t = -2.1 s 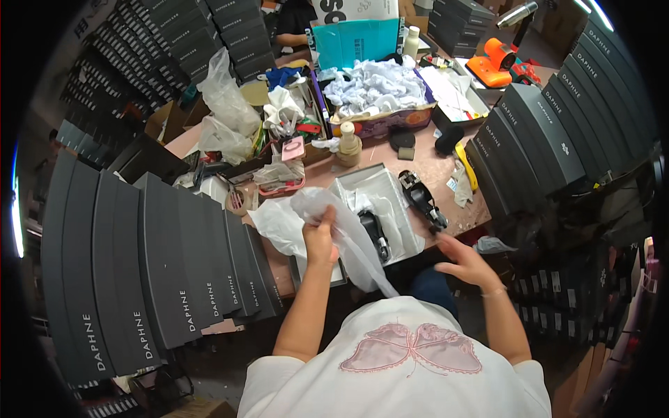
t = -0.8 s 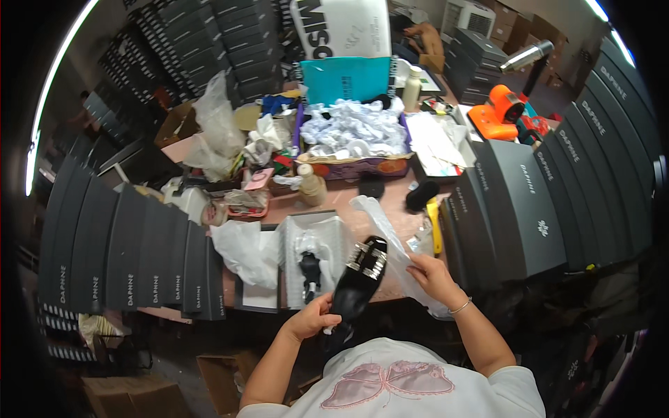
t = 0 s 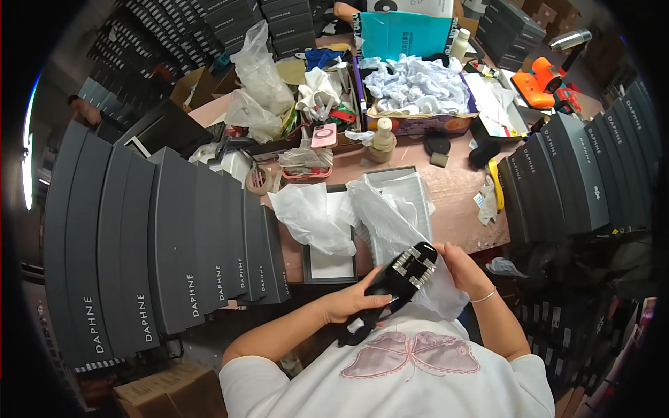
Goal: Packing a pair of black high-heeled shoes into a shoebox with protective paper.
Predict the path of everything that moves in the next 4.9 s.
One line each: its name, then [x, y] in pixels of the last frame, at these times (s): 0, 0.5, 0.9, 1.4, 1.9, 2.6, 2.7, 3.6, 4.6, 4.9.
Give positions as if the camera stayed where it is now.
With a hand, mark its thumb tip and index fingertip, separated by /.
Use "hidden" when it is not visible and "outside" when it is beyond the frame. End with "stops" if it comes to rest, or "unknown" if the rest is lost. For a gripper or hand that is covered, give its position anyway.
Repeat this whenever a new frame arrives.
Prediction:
black high-heeled shoe: [391, 287] [394, 295] [374, 302] [365, 293] [365, 301] [355, 289] [356, 287] [376, 271] [388, 277] [387, 269]
translucent white tissue paper: [397, 232] [374, 231] [348, 263] [344, 266] [339, 274] [372, 259] [372, 257] [364, 234] [375, 241] [372, 222]
left hand: [391, 295]/[397, 272] [381, 259]/[381, 246] [380, 297]/[376, 264] [363, 289]/[363, 267] [364, 288]/[366, 273] [359, 269]/[351, 246] [357, 270]/[350, 246] [360, 252]/[353, 236] [375, 250]/[359, 220] [377, 247]/[365, 218]
right hand: [436, 250]/[420, 250] [425, 254]/[416, 260] [401, 258]/[391, 259] [404, 256]/[403, 258] [371, 266]/[353, 244] [375, 295]/[364, 282] [381, 287]/[371, 269] [358, 254]/[362, 248] [392, 280]/[391, 272] [385, 247]/[382, 219]

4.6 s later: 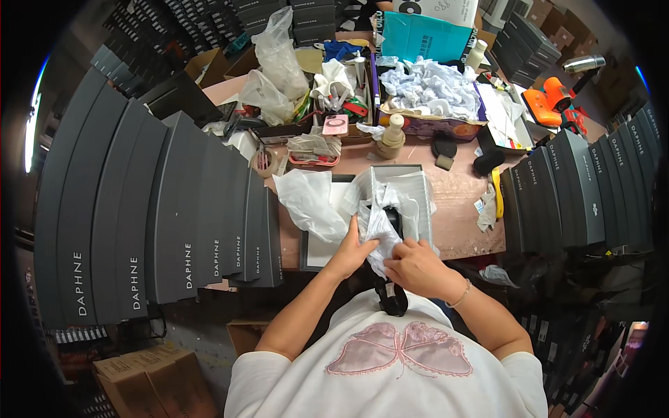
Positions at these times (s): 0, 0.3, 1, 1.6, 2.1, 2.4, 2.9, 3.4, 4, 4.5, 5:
black high-heeled shoe: [387, 270] [386, 262] [374, 255] [447, 217] stops
black high-heeled shoe: [393, 217] [393, 217] [393, 217] [392, 224] [457, 209] [445, 217] [442, 235] [369, 239] [353, 256] [376, 243] [448, 243]
translucent white tissue paper: [377, 232] [376, 213] [363, 225] [446, 192] stops
white fabric shoe bag: [309, 204] [309, 204] [309, 204] [309, 204] [309, 204] [308, 216] [312, 207] [319, 209] [317, 224] [316, 207] [455, 204]
left hand: [376, 242]/[362, 212] [378, 239]/[368, 210] [356, 239]/[349, 205] [393, 246]/[380, 236] [365, 212]/[357, 194] [284, 184]/[280, 187] [303, 172]/[300, 172] [310, 253]/[309, 248] [304, 218]/[302, 193] [347, 226]/[357, 213] [424, 249]/[431, 241]
right hand: [390, 272]/[390, 265] [386, 240]/[386, 211] [370, 263]/[382, 223] [451, 222]/[458, 214] [456, 251]/[450, 231] [461, 254]/[441, 234] [460, 266]/[436, 248] [393, 245]/[370, 233] [382, 246]/[356, 259] [403, 234]/[374, 241] [446, 231]/[442, 224]

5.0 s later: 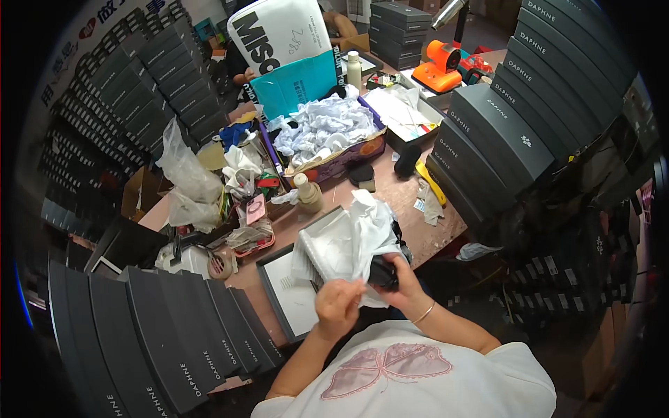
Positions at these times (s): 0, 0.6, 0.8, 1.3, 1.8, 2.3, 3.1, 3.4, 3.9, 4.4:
black high-heeled shoe: [400, 240] [400, 240] [400, 240] [400, 240] [400, 240] [400, 240] [389, 228] [399, 216] [352, 288] [346, 291]
translucent white tissue paper: [379, 211] [379, 211] [379, 211] [379, 211] [379, 211] [379, 211] [381, 212] [387, 196] hidden hidden
white fabric shoe bag: [371, 232] [403, 234] [398, 221] [394, 229] [430, 211] [410, 212] stops
white fabric shoe bag: [334, 249] [334, 249] [334, 249] [334, 249] [334, 249] [346, 250] [301, 276] [303, 281] [300, 263] [298, 273]
left hand: [360, 287]/[360, 279] [390, 287]/[391, 284] [395, 276]/[388, 258] [370, 248]/[369, 240] [377, 262]/[370, 245] [357, 275]/[360, 263] [273, 275]/[273, 273] [281, 269]/[277, 268] [286, 299]/[284, 290] [313, 292]/[310, 280]
right hand: [384, 254]/[377, 250] [416, 241]/[410, 230] [416, 244]/[410, 234] [407, 252]/[406, 239] [427, 233]/[428, 219] [362, 248]/[358, 224] [397, 257]/[398, 234] [411, 243]/[408, 225] [356, 277]/[344, 281] [363, 280]/[343, 295]

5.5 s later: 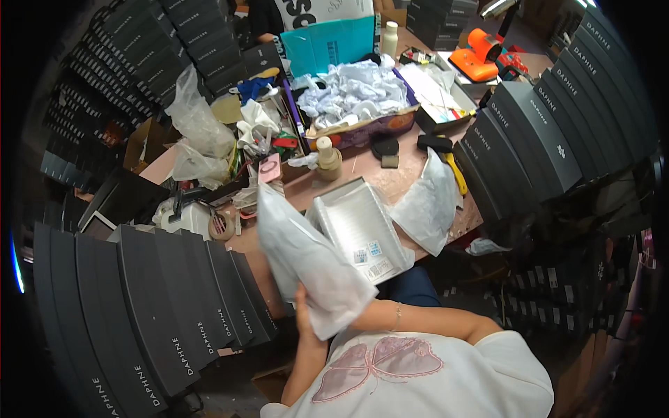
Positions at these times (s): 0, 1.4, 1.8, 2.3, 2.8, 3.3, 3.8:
white fabric shoe bag: [429, 205] [429, 205] [440, 192] [391, 226] [334, 254] [343, 239] [340, 234]
white fabric shoe bag: [308, 263] [354, 238] [322, 242] hidden hidden hidden hidden
white foam liner sheet: [358, 230] [388, 208] [381, 216] [347, 227] [347, 227] [361, 224] [334, 226]
left hand: [299, 280]/[317, 270] [364, 264]/[353, 253] [360, 274]/[346, 244] [358, 253]/[370, 249] [299, 261]/[278, 228] [364, 253]/[337, 244] [367, 254]/[344, 245]
right hand: [331, 308]/[318, 288] [400, 224]/[402, 209] [443, 193]/[444, 198] [391, 279]/[382, 284] [376, 295]/[371, 270] [381, 252]/[384, 243] [388, 203]/[376, 209]

